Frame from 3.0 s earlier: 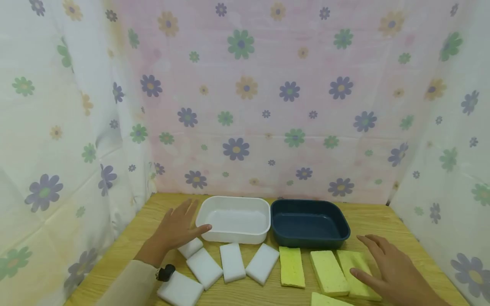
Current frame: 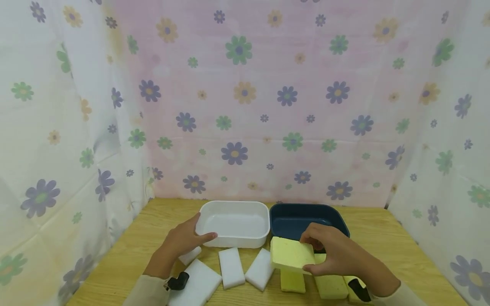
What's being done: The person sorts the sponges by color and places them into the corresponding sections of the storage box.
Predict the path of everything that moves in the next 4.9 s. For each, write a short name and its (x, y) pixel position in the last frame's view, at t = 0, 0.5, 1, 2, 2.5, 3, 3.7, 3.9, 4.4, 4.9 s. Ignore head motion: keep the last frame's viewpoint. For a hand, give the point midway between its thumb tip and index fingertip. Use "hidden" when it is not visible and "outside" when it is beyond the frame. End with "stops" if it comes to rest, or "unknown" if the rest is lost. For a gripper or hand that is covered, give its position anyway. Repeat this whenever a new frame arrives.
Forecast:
yellow sponge: (292, 255) (277, 236) (265, 225) (248, 220) (238, 220) (229, 223) (222, 228) stops
right hand: (296, 256) (278, 237) (267, 226) (250, 220) (239, 219) (231, 221) (224, 224) (224, 223) (227, 219) (237, 222)

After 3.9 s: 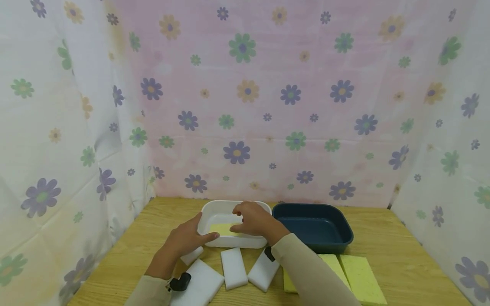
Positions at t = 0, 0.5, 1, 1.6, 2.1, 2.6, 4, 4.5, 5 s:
thin bright yellow sponge: (289, 282) (289, 282) (289, 282) (289, 282) (289, 282) (289, 282) (289, 282) (299, 275) (299, 277)
right hand: (226, 223) (230, 219) (239, 223) (260, 231) (285, 240) (300, 256) (293, 278) stops

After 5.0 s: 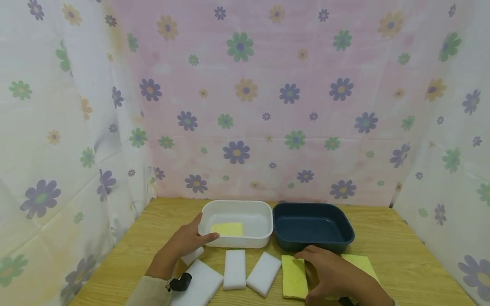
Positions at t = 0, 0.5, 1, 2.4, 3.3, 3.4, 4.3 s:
thin bright yellow sponge: (295, 277) (293, 274) (288, 260) (267, 219) (257, 215) (256, 215) (255, 224)
right hand: (292, 277) (293, 274) (291, 258) (269, 220) (257, 215) (256, 216) (251, 223)

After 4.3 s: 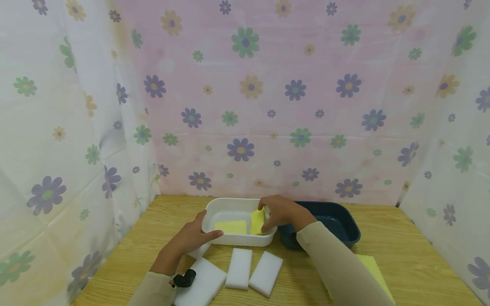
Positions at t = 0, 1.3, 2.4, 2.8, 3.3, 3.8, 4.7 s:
right hand: (255, 221) (261, 215) (331, 230) (364, 234) (372, 244) (371, 257) unknown

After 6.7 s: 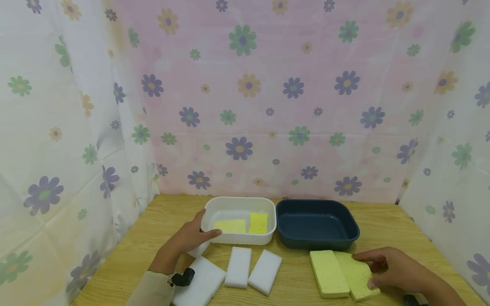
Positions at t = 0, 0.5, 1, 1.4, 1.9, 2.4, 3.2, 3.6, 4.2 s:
wide yellow sponge: (358, 275) (353, 276) (351, 275) (347, 272) (332, 254) (319, 238) (288, 217) (276, 208) (262, 212)
right hand: (356, 268) (351, 268) (351, 263) (350, 262) (335, 246) (324, 235) (291, 212) (278, 205) (264, 208)

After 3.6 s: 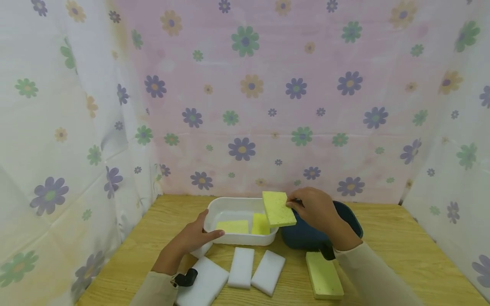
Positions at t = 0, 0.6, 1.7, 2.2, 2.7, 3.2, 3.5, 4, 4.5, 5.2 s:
wide yellow sponge: (279, 209) (264, 212) (262, 221) stops
right hand: (281, 205) (267, 209) (261, 227) (263, 228) (263, 229) (264, 223) (270, 224) (284, 230) (294, 243) (315, 263)

